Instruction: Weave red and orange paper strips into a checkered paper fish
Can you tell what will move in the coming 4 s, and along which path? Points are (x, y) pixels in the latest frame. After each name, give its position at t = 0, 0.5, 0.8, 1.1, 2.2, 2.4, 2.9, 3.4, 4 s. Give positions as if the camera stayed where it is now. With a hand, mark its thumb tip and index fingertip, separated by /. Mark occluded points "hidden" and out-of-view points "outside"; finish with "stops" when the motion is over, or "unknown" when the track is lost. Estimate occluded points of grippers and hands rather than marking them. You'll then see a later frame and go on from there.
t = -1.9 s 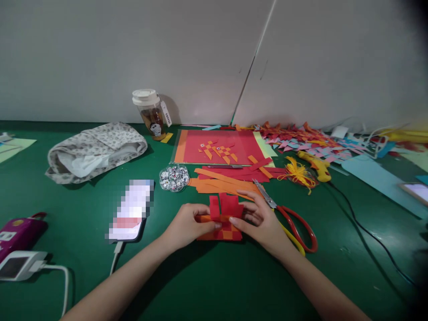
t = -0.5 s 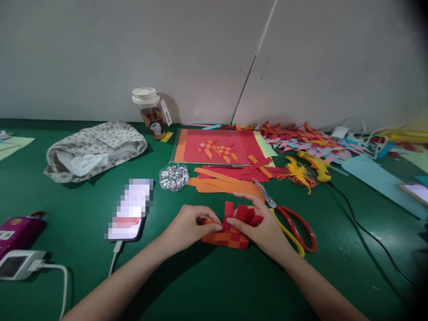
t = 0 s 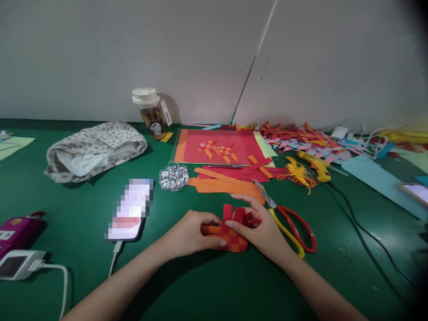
red and orange woven paper piece: (232, 234) (227, 220) (221, 231) (220, 237) (216, 240) (211, 241) (213, 236) (223, 223) (231, 236)
left hand: (228, 244)/(226, 233) (222, 222)/(216, 227) (225, 222)/(224, 221) (224, 222)/(221, 226) (224, 219)/(217, 226) (221, 213)/(214, 220) (222, 215)/(216, 221) (220, 223)/(214, 201) (227, 232)/(225, 212)
right hand: (229, 221)/(232, 197) (237, 210)/(241, 189) (231, 219)/(232, 197) (230, 218)/(231, 205) (227, 223)/(228, 206) (227, 226)/(227, 208) (227, 223)/(228, 207) (234, 216)/(238, 202) (229, 221)/(233, 197)

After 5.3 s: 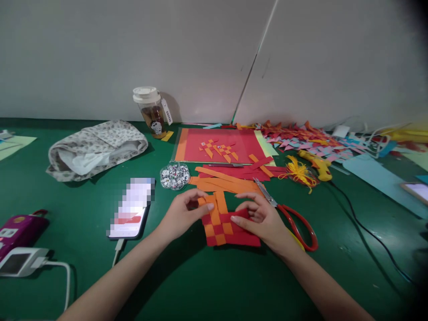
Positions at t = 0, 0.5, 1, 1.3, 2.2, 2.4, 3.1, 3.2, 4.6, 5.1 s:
red and orange woven paper piece: (223, 225) (223, 218) (233, 237) (238, 237) (242, 238) (240, 242) (230, 233) (232, 235) (220, 231) (221, 231)
left hand: (214, 205)/(209, 201) (222, 212)/(218, 208) (226, 218)/(225, 229) (228, 221)/(225, 232) (231, 225)/(218, 240) (234, 232)/(226, 243) (229, 219)/(226, 234) (229, 219)/(226, 237) (223, 216)/(219, 222) (223, 223)/(218, 222)
right hand: (233, 216)/(237, 199) (234, 214)/(238, 196) (233, 213)/(239, 192) (235, 213)/(241, 192) (233, 213)/(236, 196) (230, 217)/(231, 199) (234, 216)/(235, 201) (233, 216)/(235, 202) (231, 225)/(228, 205) unknown

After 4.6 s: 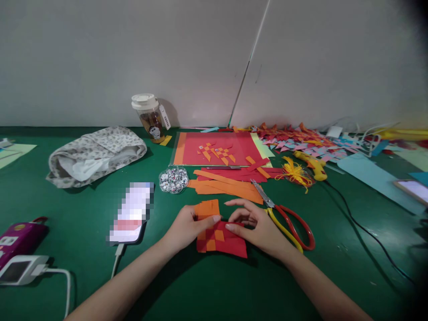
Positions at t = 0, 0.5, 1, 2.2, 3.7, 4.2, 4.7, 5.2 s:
red and orange woven paper piece: (218, 233) (219, 233) (219, 233) (224, 231) (226, 232) (231, 241) (236, 240) (235, 243)
left hand: (221, 218)/(217, 224) (221, 225)/(216, 224) (222, 225)/(217, 224) (227, 225)/(224, 217) (219, 219)/(219, 224) (222, 224)/(225, 228) (224, 227)/(225, 229) (231, 241)/(228, 233)

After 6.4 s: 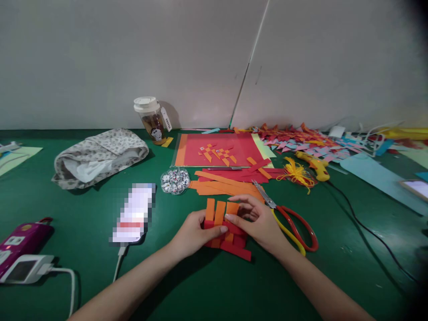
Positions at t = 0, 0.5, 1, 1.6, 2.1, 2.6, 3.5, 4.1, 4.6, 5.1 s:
red and orange woven paper piece: (225, 231) (227, 234) (217, 221) (230, 227) (235, 247) (233, 256) (221, 230) (224, 236) (225, 242) (225, 243)
left hand: (228, 227)/(229, 218) (232, 226)/(233, 222) (221, 211)/(222, 206) (221, 215)/(220, 206) (227, 238)/(223, 235) (233, 255)/(227, 245) (220, 211)/(213, 199) (222, 218)/(216, 212) (223, 218)/(217, 210) (217, 211)/(216, 213)
right hand: (228, 216)/(230, 203) (225, 216)/(229, 206) (229, 214)/(231, 203) (235, 214)/(235, 201) (231, 220)/(228, 210) (224, 227)/(222, 216) (227, 218)/(228, 213) (225, 214)/(225, 217) (223, 218)/(224, 222) (221, 222)/(224, 227)

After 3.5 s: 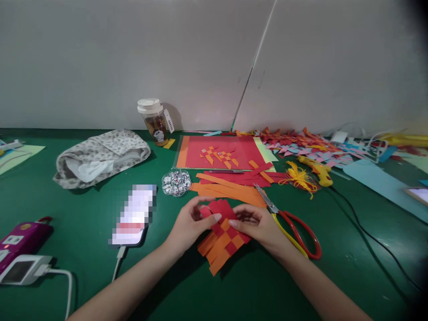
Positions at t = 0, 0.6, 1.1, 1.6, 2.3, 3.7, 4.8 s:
red and orange woven paper piece: (222, 235) (226, 241) (227, 247) (226, 247) (225, 236) (227, 225) (233, 240)
left hand: (222, 215)/(215, 202) (224, 221)/(218, 215) (225, 222)/(219, 214) (219, 215)/(217, 217) (223, 218)/(217, 208) (226, 232)/(218, 219) (225, 235)/(219, 235)
right hand: (229, 222)/(230, 217) (227, 218)/(227, 221) (225, 222)/(225, 226) (222, 226)/(225, 231) (229, 215)/(229, 218) (233, 210)/(231, 211) (228, 223)/(228, 203)

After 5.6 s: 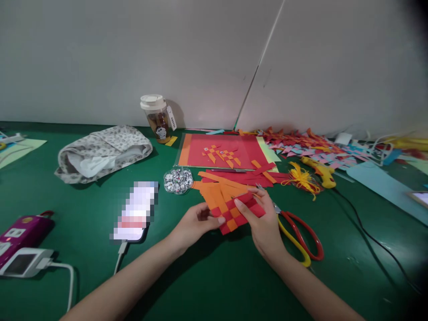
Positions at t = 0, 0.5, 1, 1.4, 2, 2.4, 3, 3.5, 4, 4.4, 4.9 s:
red and orange woven paper piece: (231, 210) (226, 216) (223, 209) (224, 209) (224, 209) (224, 210) (223, 209) (222, 218) (221, 222) (218, 223) (218, 225)
left hand: (227, 219)/(225, 209) (217, 214)/(222, 210) (207, 214)/(213, 200) (210, 205)/(217, 202) (211, 206)/(220, 204) (212, 205)/(221, 203) (212, 225)/(223, 205) (222, 216)/(223, 212) (226, 221)/(223, 216) (223, 217)/(218, 218) (223, 219)/(223, 220)
right hand: (239, 200)/(247, 191) (237, 212)/(233, 212) (238, 211)/(233, 209) (235, 212)/(232, 206) (235, 213)/(232, 205) (236, 212)/(233, 204) (236, 212)/(234, 205) (232, 218)/(230, 206) (231, 220)/(226, 207) (230, 222)/(226, 206) (232, 221)/(229, 205)

